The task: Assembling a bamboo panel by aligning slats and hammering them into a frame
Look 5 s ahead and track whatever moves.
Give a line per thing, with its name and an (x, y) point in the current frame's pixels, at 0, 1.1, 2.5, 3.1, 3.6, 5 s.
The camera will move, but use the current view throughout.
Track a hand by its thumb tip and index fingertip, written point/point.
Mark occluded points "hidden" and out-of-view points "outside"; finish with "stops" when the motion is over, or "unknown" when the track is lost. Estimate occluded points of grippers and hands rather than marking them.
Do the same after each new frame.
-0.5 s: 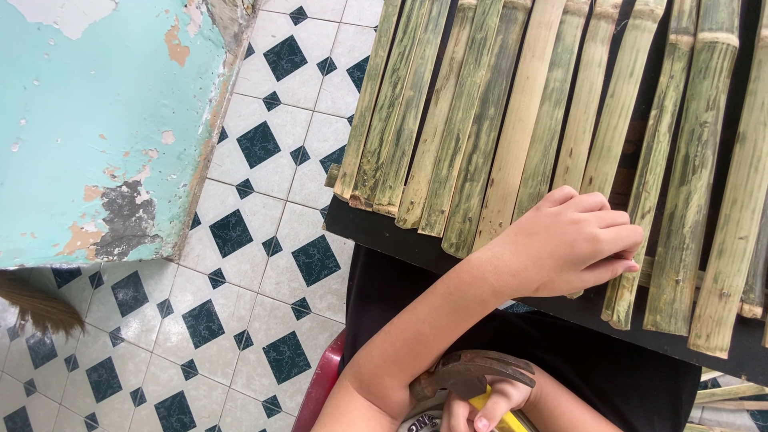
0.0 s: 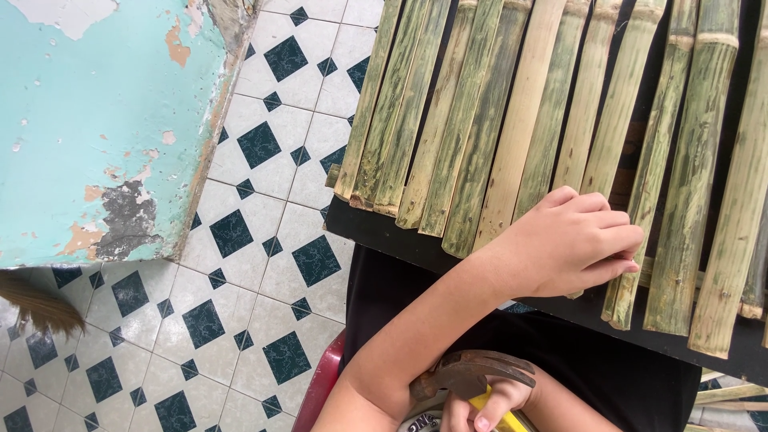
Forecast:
claw hammer with yellow handle: (478, 386) (484, 402) (714, 351) (724, 343) (662, 327) (652, 337)
left hand: (633, 269)/(609, 260) (619, 214)/(612, 215) (620, 224)/(634, 219) (615, 222)/(643, 218) (596, 218)/(629, 212) (627, 198)/(613, 201)
right hand: (478, 425)/outside (566, 417)/outside (736, 336)/(699, 344) (741, 347)/(711, 338) (704, 289)/(651, 316) (658, 348)/(606, 353)

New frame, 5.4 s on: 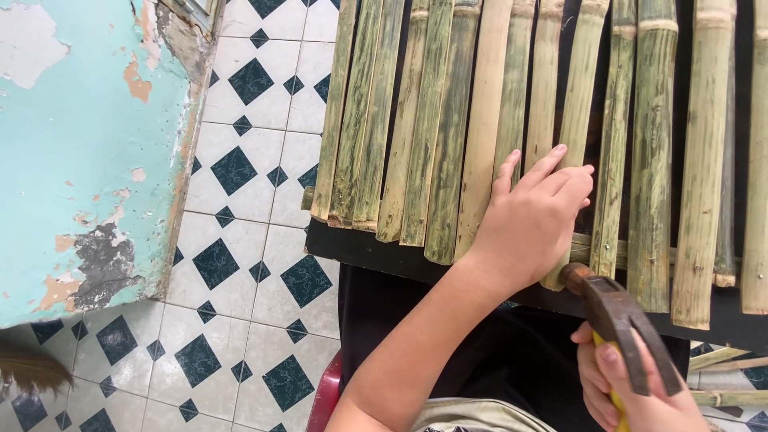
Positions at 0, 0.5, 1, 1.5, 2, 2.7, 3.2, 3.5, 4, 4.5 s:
claw hammer with yellow handle: (610, 334) (607, 323) (617, 324) (623, 319) (626, 318) (616, 321) (616, 321) (619, 321) (622, 325) (608, 324)
left hand: (569, 202)/(588, 181) (576, 197)/(590, 175) (586, 197)/(578, 203) (567, 192)/(585, 191) (557, 197)/(582, 193) (569, 190)/(581, 193) (581, 188)/(579, 192) (586, 189)/(580, 195) (583, 195)/(585, 196) (573, 194)/(577, 198)
right hand: (589, 348)/(568, 344) (596, 320)/(568, 328) (616, 315)/(576, 331) (625, 313)/(581, 329) (633, 306)/(586, 327) (617, 314)/(573, 328) (618, 312)/(570, 330) (625, 310)/(577, 331) (631, 321)/(577, 332) (620, 324)/(568, 332)

